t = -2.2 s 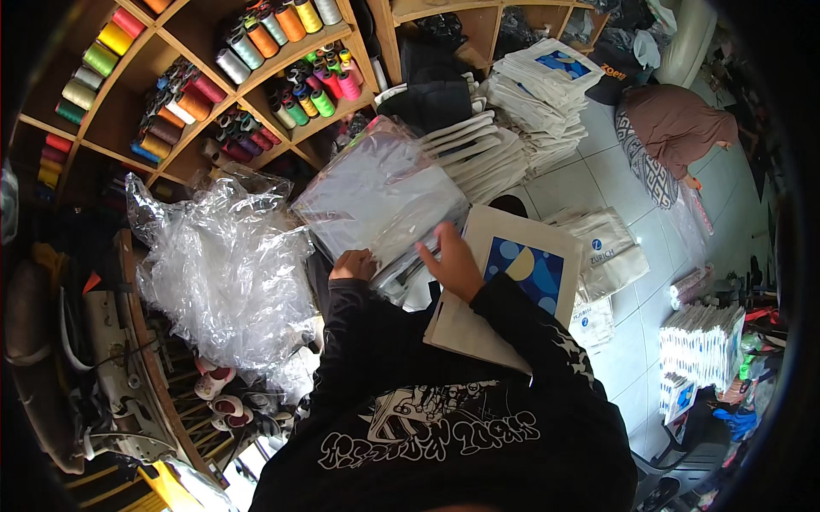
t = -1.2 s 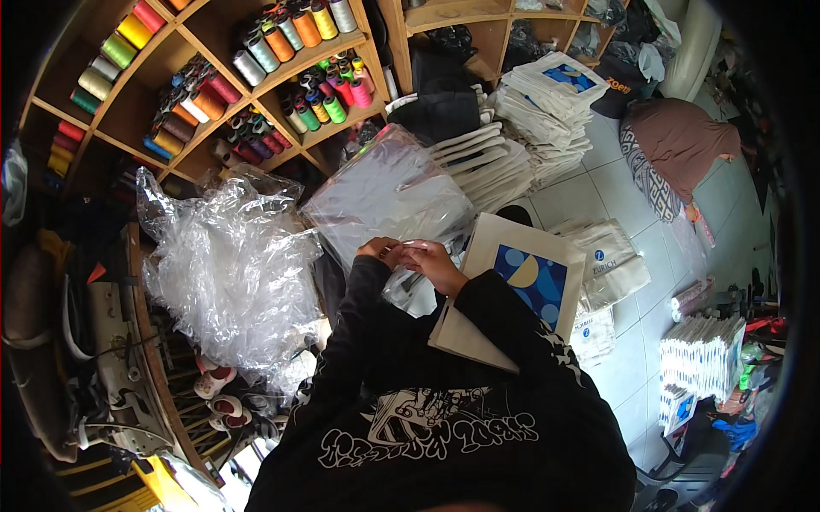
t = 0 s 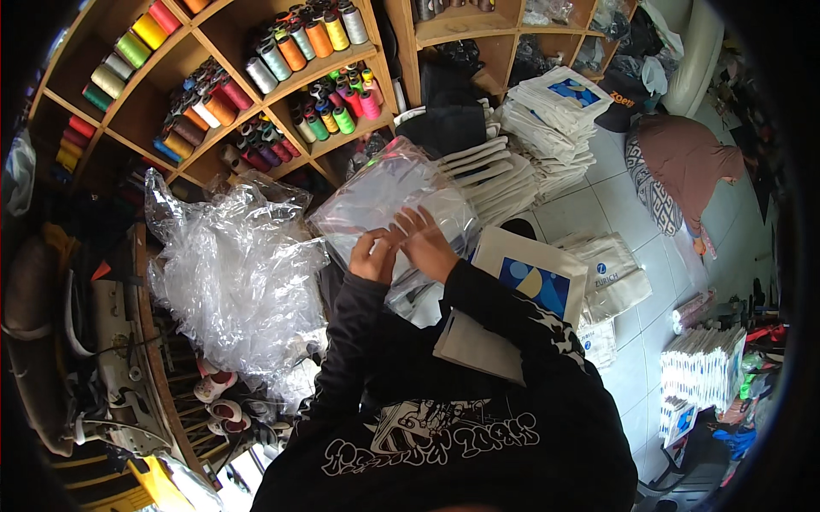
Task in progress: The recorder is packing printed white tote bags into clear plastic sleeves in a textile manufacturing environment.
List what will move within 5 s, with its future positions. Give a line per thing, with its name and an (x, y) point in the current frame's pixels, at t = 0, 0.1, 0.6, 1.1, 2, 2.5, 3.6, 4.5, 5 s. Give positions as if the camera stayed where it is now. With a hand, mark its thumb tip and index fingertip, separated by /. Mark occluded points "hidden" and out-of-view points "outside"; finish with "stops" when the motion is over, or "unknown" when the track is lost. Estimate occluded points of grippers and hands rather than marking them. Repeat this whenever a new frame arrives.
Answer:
clear plastic sleeve: (395, 212) (397, 213) (394, 215) (392, 221) (395, 223) (378, 220) (388, 214) (403, 223) (410, 216)
left hand: (393, 245)/(392, 240) (402, 256)/(403, 249) (396, 272)/(396, 266) (413, 298)/(417, 292) (299, 224)/(304, 224) (280, 236)/(284, 235) (398, 271)/(385, 246) (365, 259)/(370, 248) (403, 284)/(399, 274)
right hand: (403, 244)/(398, 228) (398, 241)/(394, 211) (400, 240)/(389, 206) (358, 217)/(381, 162) (356, 215)/(356, 163) (350, 199)/(360, 136) (364, 262)/(352, 222) (438, 346)/(428, 319) (545, 330)/(571, 328)

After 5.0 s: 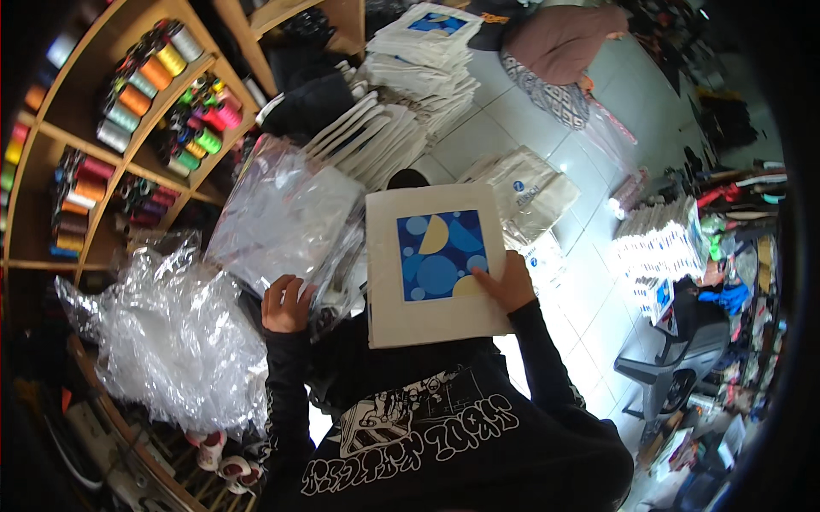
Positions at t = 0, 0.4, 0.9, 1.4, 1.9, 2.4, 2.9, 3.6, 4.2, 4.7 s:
clear plastic sleeve: (284, 220) (290, 225) (281, 221) (273, 230) (269, 231) (263, 232) (264, 233) (255, 244) (230, 243) (237, 242)
white tote bag with blue print: (436, 264) (440, 258) (481, 239) (496, 213) (445, 303) (427, 291) (430, 278) (362, 305) (350, 244) (317, 263)
left hand: (310, 288)/(300, 281) (311, 296)/(327, 296) (284, 287)/(294, 268) (269, 277)/(271, 245) (266, 269)/(247, 229) (270, 274)/(254, 234) (272, 272)/(262, 232) (285, 279)/(262, 224) (258, 272)/(256, 229) (283, 268)/(291, 227)
right hand: (477, 273)/(504, 260) (484, 261)/(486, 241) (539, 239)/(537, 220) (586, 270)/(583, 262) (481, 306)/(493, 292) (470, 288)/(470, 273) (471, 315)/(464, 274) (447, 276)/(394, 253) (377, 228)/(349, 198) (343, 244)/(320, 211)

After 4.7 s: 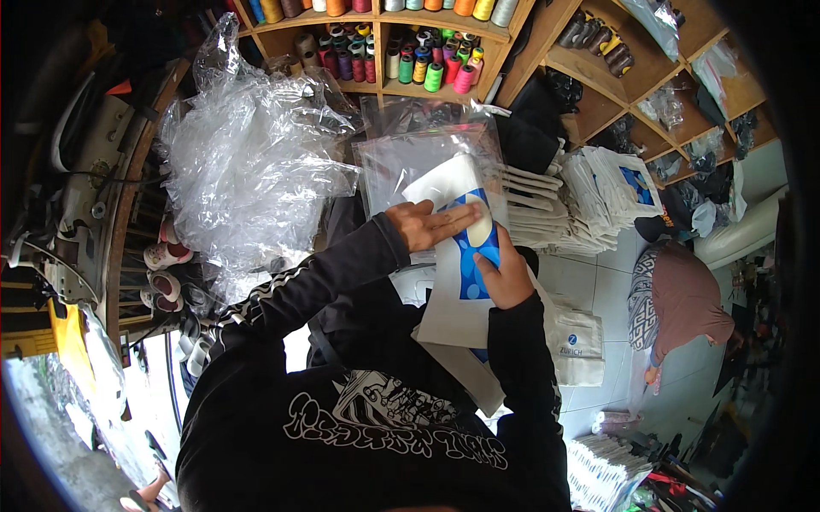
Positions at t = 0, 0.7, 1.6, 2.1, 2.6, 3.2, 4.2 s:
clear plastic sleeve: (429, 173) (418, 142) (439, 156) (414, 166) (430, 162) (437, 171) (403, 208)
white tote bag with blue print: (461, 250) (441, 236) (415, 256) (392, 257) (395, 249) (401, 243) (393, 243)
left hand: (432, 224)/(478, 212) (397, 196)/(395, 178) (374, 232)/(382, 211) (346, 249)/(346, 223) (350, 258)/(344, 233) (337, 239)/(330, 234) (317, 287)/(314, 282)
right hand: (481, 257)/(492, 222) (466, 251)/(491, 214) (484, 260)/(495, 217) (456, 261)/(460, 229) (457, 264)/(455, 249) (460, 263)/(458, 250) (430, 285)/(431, 276)

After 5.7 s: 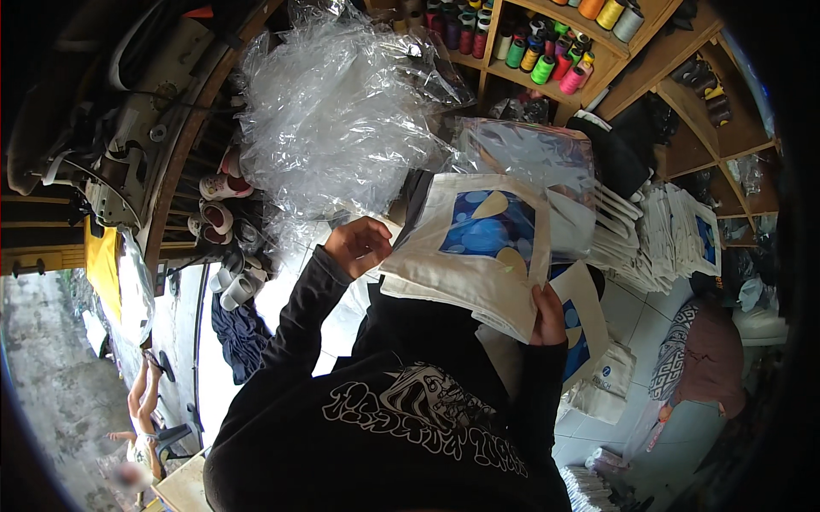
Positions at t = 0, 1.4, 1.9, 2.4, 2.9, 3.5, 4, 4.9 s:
clear plastic sleeve: (474, 247) (468, 243) (471, 249) (497, 224) (510, 196) (584, 74) (514, 179) (511, 176)
white tote bag with blue print: (474, 247) (468, 243) (471, 249) (498, 221) (510, 193) (585, 71) (516, 173) (512, 171)
left hand: (382, 256)/(384, 240) (395, 253)/(389, 233) (385, 256)/(385, 254) (390, 187)/(394, 181) (336, 124)/(347, 121) outside (423, 195)/(423, 195) (429, 203)/(429, 202)
right hand: (538, 287)/(528, 274) (529, 291)/(523, 277) (531, 307)/(540, 290) (576, 267)/(581, 248) (641, 259)/(648, 259) (704, 160)/(705, 155) (550, 256)/(553, 251) (536, 262)/(551, 249)

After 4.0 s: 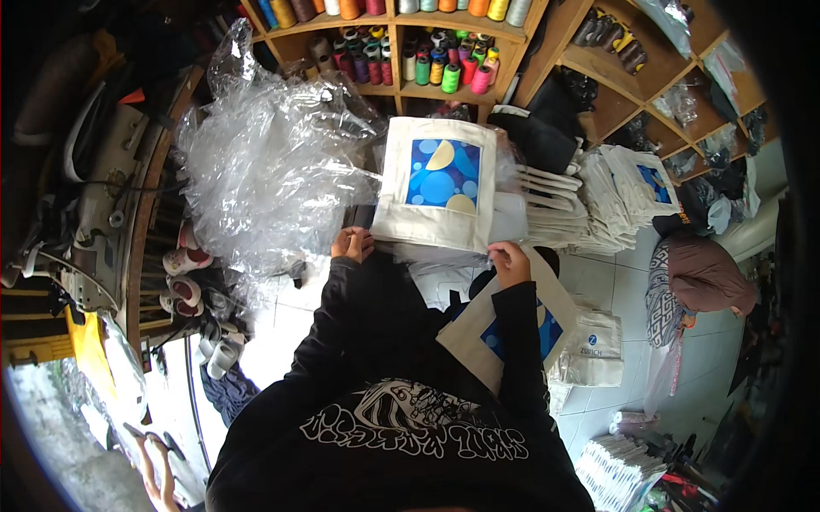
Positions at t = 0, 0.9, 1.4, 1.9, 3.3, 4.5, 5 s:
left hand: (358, 230)/(358, 230) (365, 236)/(366, 234) (367, 241)/(352, 228) (463, 271)/(468, 259) (480, 268)/(484, 261) (386, 216)/(375, 209) (368, 207)/(369, 209)
right hand: (490, 249)/(492, 243) (481, 259)/(492, 243) (478, 260)/(489, 245) (489, 262)/(489, 263) (488, 266)/(483, 265) (491, 248)/(493, 245) (476, 239)/(484, 238)

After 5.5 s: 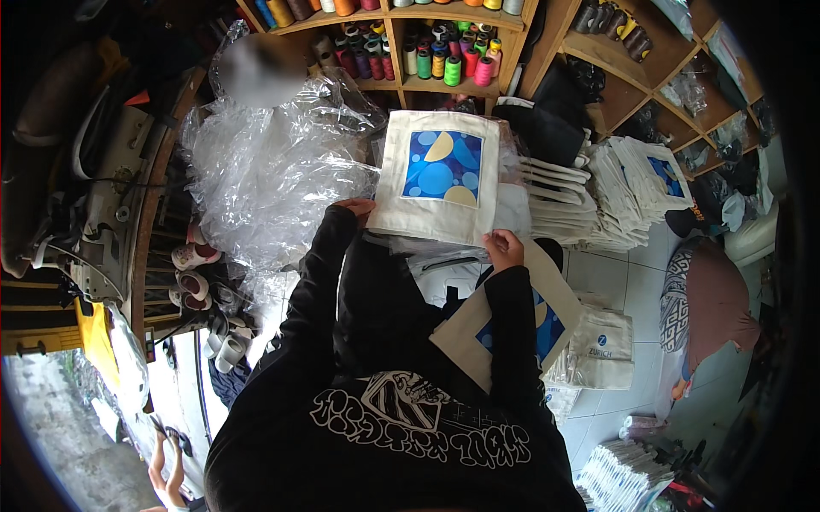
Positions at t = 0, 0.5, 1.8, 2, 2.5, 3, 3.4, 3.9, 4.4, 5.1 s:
thin adhesive backing strip: hidden hidden hidden hidden hidden hidden hidden (429, 254) (430, 252) (311, 258)
left hand: (374, 204)/(373, 204) (372, 202)/(368, 201) (399, 224)/(397, 212) (467, 260)/(472, 251) (486, 266)/(488, 261) (485, 265)/(489, 259) (487, 258)/(485, 256) (482, 259)/(483, 255) (463, 259)/(464, 254) (262, 273)/(258, 274)
right hand: (484, 237)/(490, 235) (482, 237)/(488, 237) (486, 262)/(495, 251) (487, 265)/(496, 253) (493, 267)/(495, 254) (493, 264)/(496, 250) (492, 259)/(495, 248) (489, 259)/(496, 243) stops

